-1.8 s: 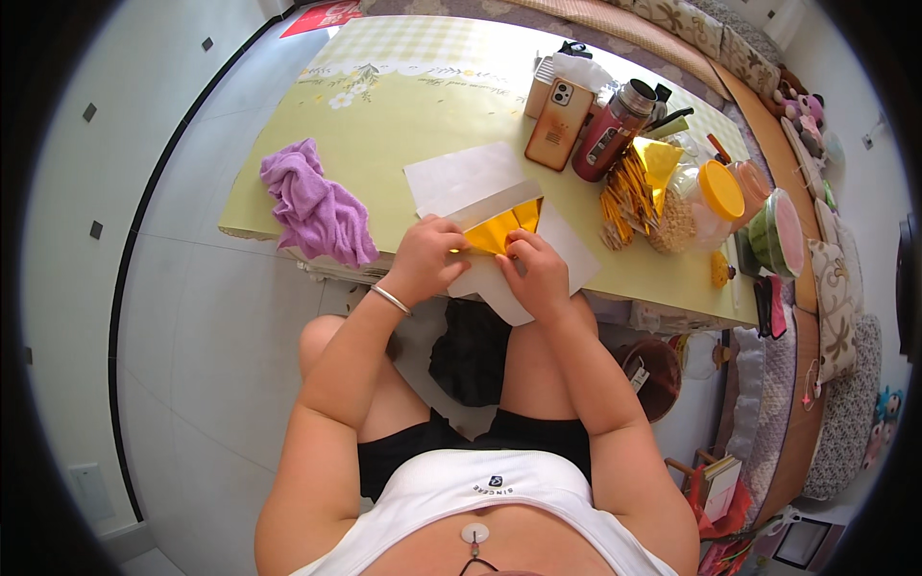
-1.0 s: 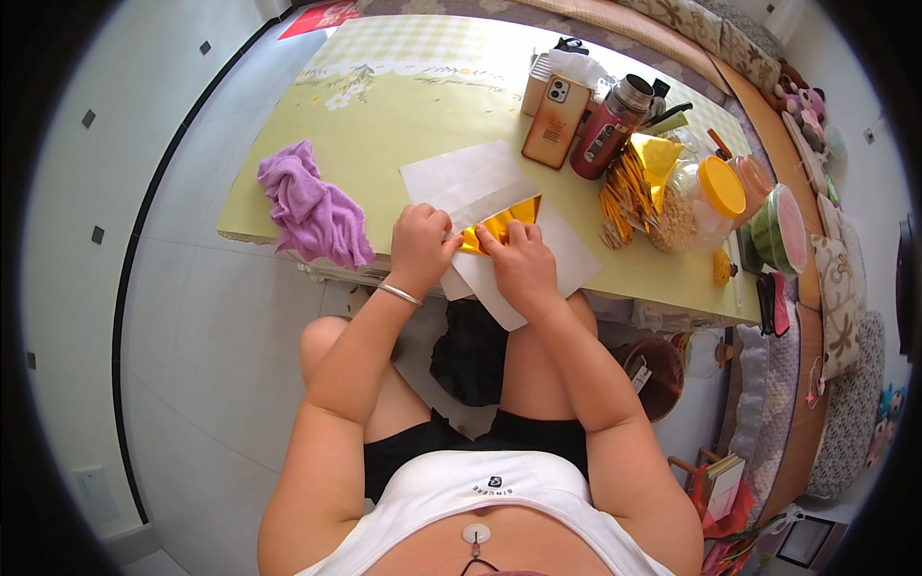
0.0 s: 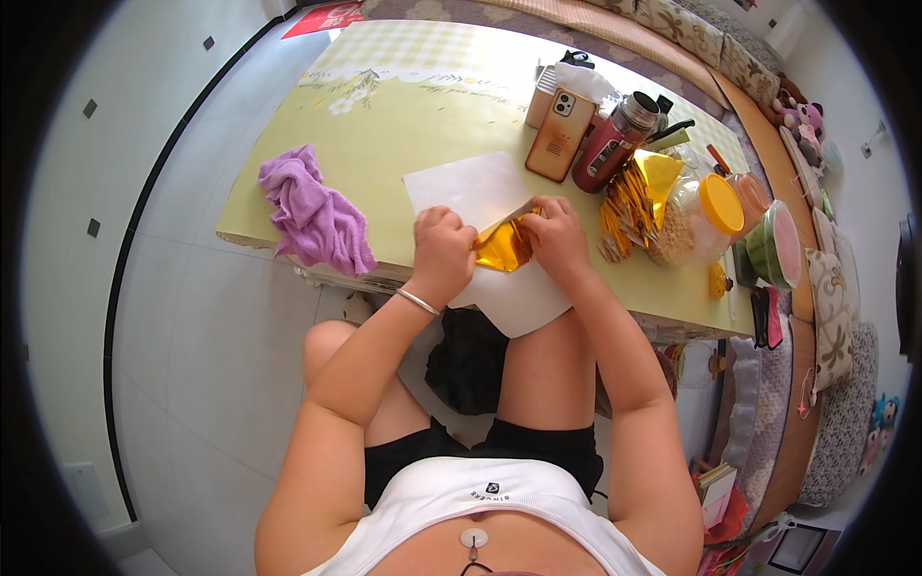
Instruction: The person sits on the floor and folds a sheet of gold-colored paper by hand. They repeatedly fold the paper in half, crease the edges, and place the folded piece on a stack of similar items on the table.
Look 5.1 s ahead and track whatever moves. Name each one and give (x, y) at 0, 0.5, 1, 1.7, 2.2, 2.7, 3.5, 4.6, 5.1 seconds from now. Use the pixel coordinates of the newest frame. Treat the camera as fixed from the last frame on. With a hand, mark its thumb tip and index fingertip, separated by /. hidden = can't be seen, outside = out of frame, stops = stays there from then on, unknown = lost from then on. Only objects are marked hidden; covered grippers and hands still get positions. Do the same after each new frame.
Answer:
gold foil paper sheet: (503, 243) (500, 247) (505, 235) (481, 202) (479, 210) (478, 214) (646, 169) (655, 169) (655, 169)
left hand: (474, 251)/(472, 231) (479, 276)/(478, 257) (467, 259)/(468, 249) (428, 211)/(429, 208) (428, 210)/(431, 203) (426, 227)/(424, 226) (645, 194)/(635, 201) (458, 257)/(456, 252) (444, 248)/(446, 253)
right hand: (534, 227)/(523, 217) (540, 240)/(522, 218) (547, 232)/(533, 208) (536, 216)/(537, 211) (529, 225)/(526, 224) (535, 220)/(529, 218) (509, 220)/(514, 201) (528, 235)/(523, 229) (538, 276)/(534, 241)

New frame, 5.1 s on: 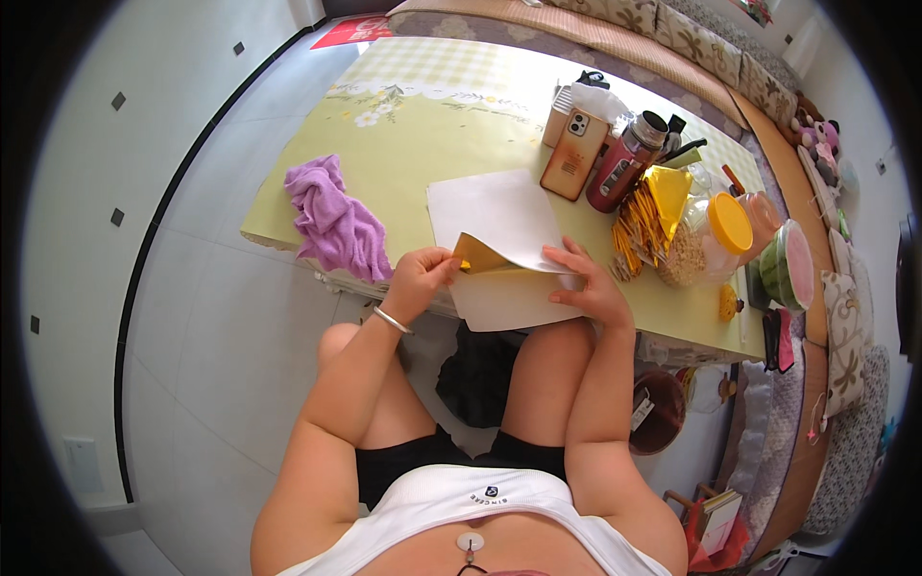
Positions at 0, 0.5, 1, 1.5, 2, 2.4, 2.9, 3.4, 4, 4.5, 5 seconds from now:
gold foil paper sheet: (504, 248) (496, 247) (503, 250) (504, 246) (520, 251) (519, 260) (523, 254) (523, 253) (524, 252) stops
left hand: (459, 260)/(461, 265) (448, 262)/(438, 268) (449, 261)/(439, 264) (453, 260)/(442, 266) (466, 270)/(456, 269) (468, 268)/(455, 274) (473, 259)/(461, 263) (474, 255)/(460, 264) (476, 253)/(461, 258) (513, 286)/(522, 253) (517, 326)/(532, 262)
right hand: (549, 291)/(547, 257) (544, 244)/(556, 248) (554, 259)/(566, 268) (554, 257)/(564, 263) (568, 256)/(570, 262) (562, 267)/(576, 273) (566, 266)/(575, 271) (567, 267)/(577, 274) (568, 267)/(576, 274) (567, 265)/(577, 271) (495, 285)/(518, 236)

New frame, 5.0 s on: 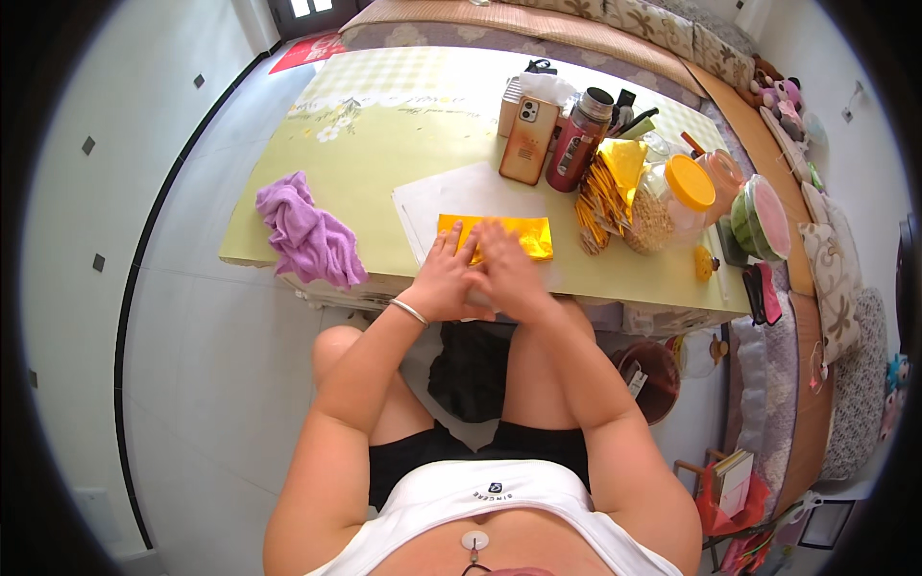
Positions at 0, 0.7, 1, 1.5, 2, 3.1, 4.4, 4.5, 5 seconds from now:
left hand: (493, 314)/(498, 250) (434, 241)/(422, 212) (436, 241)/(427, 229) (436, 241)/(433, 221) (438, 223)/(442, 216) (435, 240)/(426, 240) (437, 240)/(427, 244) (438, 240)/(428, 242) (485, 294)/(468, 240)
right hand: (465, 277)/(481, 227) (527, 240)/(532, 217) (521, 245)/(543, 219) (530, 234)/(528, 227) (536, 230)/(534, 230) (533, 262)/(543, 269) (479, 283)/(485, 246) (476, 287)/(486, 246) (476, 295)/(492, 248)

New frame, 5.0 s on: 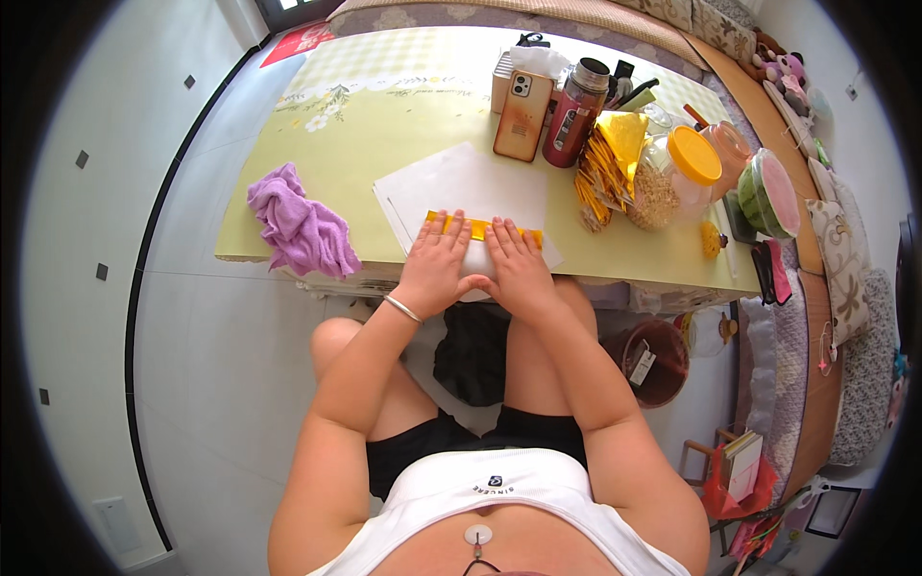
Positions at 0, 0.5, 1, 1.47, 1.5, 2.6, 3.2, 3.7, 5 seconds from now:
left hand: (485, 277)/(466, 222) (463, 251)/(434, 213) (484, 241)/(483, 227) (459, 237)/(467, 230) (462, 236)/(467, 228) (448, 270)/(475, 263) (453, 274)/(447, 266) (448, 248)/(445, 245) (502, 265)/(484, 215)
right hand: (477, 278)/(491, 229) (527, 251)/(529, 237) (520, 243)/(524, 245) (530, 265)/(532, 225) (534, 269)/(533, 225) (524, 264)/(515, 250) (500, 271)/(503, 266) (510, 242)/(514, 238) (513, 200)/(523, 202)

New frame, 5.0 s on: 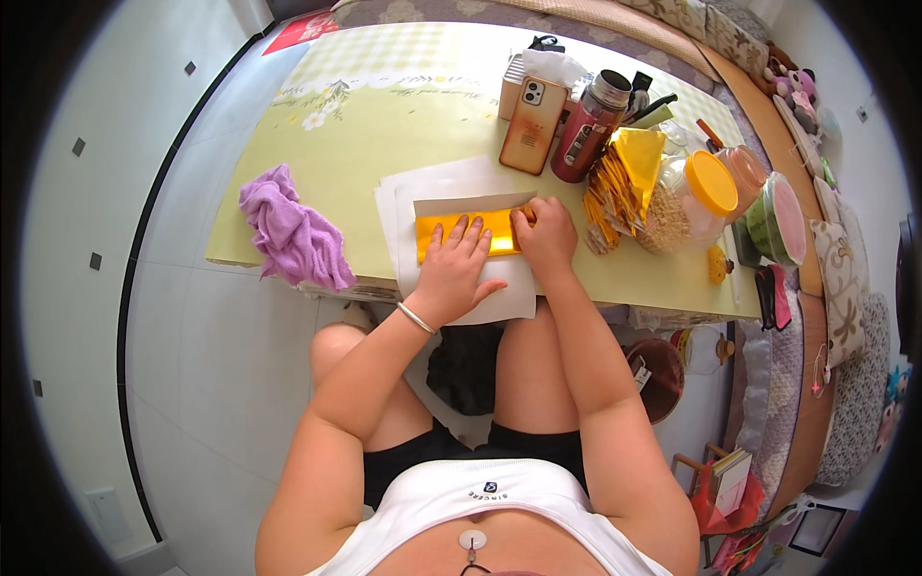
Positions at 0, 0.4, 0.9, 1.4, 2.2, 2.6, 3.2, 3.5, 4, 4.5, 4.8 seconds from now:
left hand: (503, 282)/(486, 229) (502, 282)/(498, 236) (464, 279)/(442, 220) (481, 270)/(476, 264) (469, 249)/(459, 255) (469, 248)/(459, 255) (437, 289)/(446, 254) (437, 282)/(450, 252) (432, 274)/(444, 258) (443, 273)/(440, 266) (430, 251)/(423, 248)
right hand: (518, 213)/(527, 215) (525, 214)/(537, 193) (524, 266)/(526, 227) (510, 263)/(514, 264) (490, 275)/(493, 239) (464, 305)/(483, 242) (506, 285)/(497, 258) (487, 268)/(493, 258) (469, 279)/(481, 259) (466, 273)/(474, 269) (468, 261)/(481, 264)

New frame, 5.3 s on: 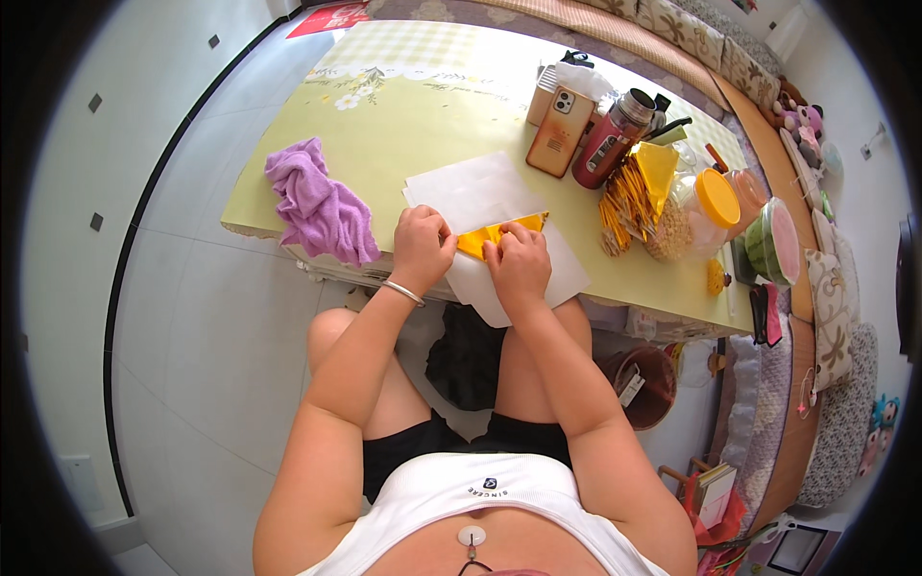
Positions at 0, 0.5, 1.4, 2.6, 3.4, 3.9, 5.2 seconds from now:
gold foil paper sheet: (496, 235) (500, 234) (504, 246) (494, 201) (488, 202) (499, 213) (654, 168)
left hand: (449, 236)/(443, 237) (458, 236)/(460, 231) (481, 238)/(477, 226) (453, 221)/(452, 215) (436, 207)/(438, 198) (445, 219)/(447, 216) (612, 173)/(593, 189)
right hand: (488, 246)/(500, 245) (494, 252)/(488, 232) (521, 213)/(507, 193) (539, 214)/(541, 205) (541, 215)/(536, 213) (539, 211)/(533, 218) (576, 219)/(562, 224)

